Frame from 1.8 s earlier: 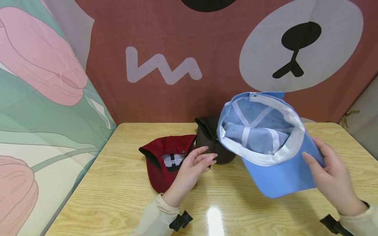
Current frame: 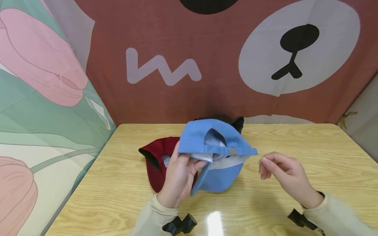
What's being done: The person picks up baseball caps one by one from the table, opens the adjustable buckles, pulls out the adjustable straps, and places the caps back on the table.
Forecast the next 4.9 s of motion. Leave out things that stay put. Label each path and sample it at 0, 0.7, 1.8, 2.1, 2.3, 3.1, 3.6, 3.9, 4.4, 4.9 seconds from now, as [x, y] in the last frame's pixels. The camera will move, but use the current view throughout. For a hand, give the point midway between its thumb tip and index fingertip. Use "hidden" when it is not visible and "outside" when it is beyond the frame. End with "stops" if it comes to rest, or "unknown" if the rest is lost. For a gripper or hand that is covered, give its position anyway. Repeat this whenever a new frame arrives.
light blue baseball cap: [216, 152] [239, 146] [243, 158] [242, 162] [239, 167] [233, 170] [220, 169] [220, 172] [229, 175] [231, 175]
left hand: [193, 138] [208, 151] [238, 149] [240, 152] [239, 158] [234, 163] [222, 144] [221, 147] [220, 142] [221, 138]
right hand: [261, 162] [269, 133] [257, 142] [248, 148] [244, 152] [240, 153] [228, 139] [224, 146] [233, 143] [234, 136]

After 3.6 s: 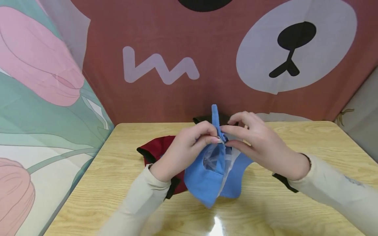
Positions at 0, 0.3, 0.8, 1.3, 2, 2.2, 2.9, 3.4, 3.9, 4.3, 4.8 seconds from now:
light blue baseball cap: [217, 167] [217, 171] [226, 174] [229, 173] [223, 165] [222, 169] [224, 163] [224, 169] [226, 166] [226, 166] [225, 170]
left hand: [220, 142] [218, 145] [217, 140] [219, 137] [218, 130] [219, 132] [218, 131] [217, 130] [221, 131] [219, 133] [218, 132]
right hand: [225, 138] [222, 145] [230, 141] [232, 135] [229, 127] [227, 132] [229, 122] [227, 124] [230, 125] stops

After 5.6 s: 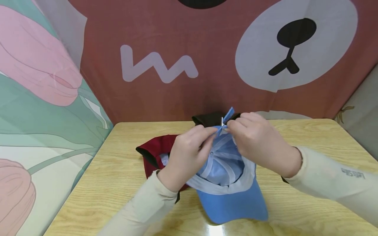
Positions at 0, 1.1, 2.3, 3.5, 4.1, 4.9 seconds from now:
light blue baseball cap: [228, 175] [229, 176] [230, 178] [229, 180] [230, 174] [238, 161]
left hand: [219, 135] [222, 136] [224, 136] [220, 141] [214, 135] [212, 135]
right hand: [231, 131] [231, 129] [231, 131] [237, 133] [241, 130] [252, 119]

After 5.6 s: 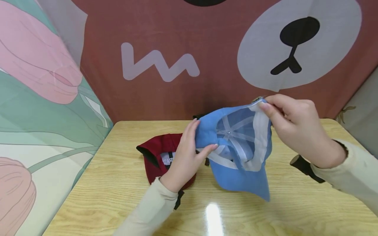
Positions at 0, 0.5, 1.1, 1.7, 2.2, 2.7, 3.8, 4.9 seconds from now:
light blue baseball cap: [237, 148] [236, 144] [225, 147] [219, 149] [214, 146] [214, 146] [227, 146] [275, 140]
left hand: [209, 134] [205, 140] [197, 139] [192, 135] [186, 133] [184, 132] [196, 135] [187, 144]
right hand: [264, 108] [267, 105] [263, 123] [260, 142] [262, 145] [255, 156] [259, 180] [293, 176]

